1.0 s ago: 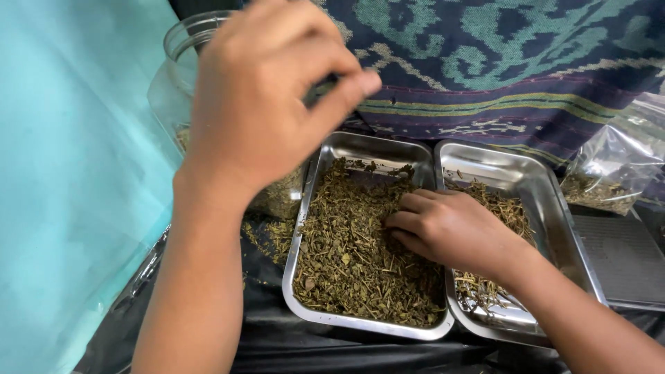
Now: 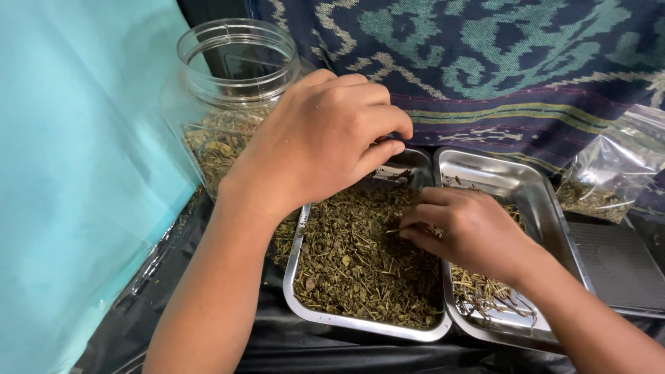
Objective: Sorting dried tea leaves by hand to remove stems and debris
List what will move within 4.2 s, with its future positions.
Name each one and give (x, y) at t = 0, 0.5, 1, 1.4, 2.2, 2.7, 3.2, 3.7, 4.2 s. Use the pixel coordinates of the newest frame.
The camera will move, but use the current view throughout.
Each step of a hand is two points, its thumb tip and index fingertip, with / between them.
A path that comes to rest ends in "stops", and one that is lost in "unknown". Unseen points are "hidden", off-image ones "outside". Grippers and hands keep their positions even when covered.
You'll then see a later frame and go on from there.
pinch of dried tea stems: (400, 231) (394, 263) (404, 257) (451, 251) hidden hidden hidden hidden hidden
left hand: (400, 147)/(403, 136) (400, 150)/(400, 141) (401, 152)/(401, 143) (397, 158)/(397, 142) (402, 170)/(398, 151) (400, 180)/(396, 164) (412, 168)/(411, 153) (400, 162)/(401, 144) (394, 162)/(390, 138)
right hand: (403, 235)/(404, 229) (395, 267)/(400, 258) (411, 260)/(409, 251) (462, 270)/(452, 249) (491, 265)/(486, 227) (397, 217)/(402, 171) (397, 162)/(375, 170) (326, 258)/(302, 235) (374, 255)/(348, 198)

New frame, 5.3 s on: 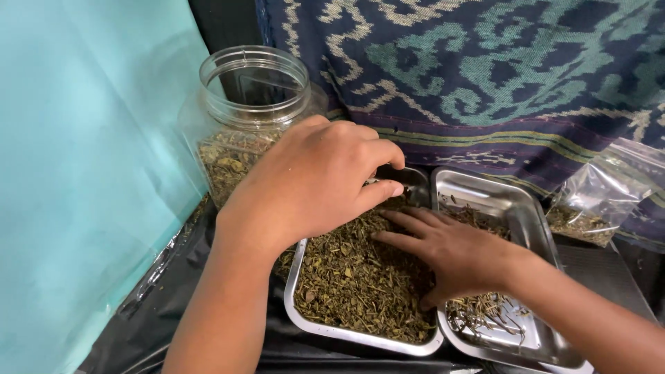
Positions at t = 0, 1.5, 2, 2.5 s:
right hand: (426, 316)/(373, 234) (371, 207)/(375, 182) (368, 187)/(365, 192) (383, 218)/(372, 211)

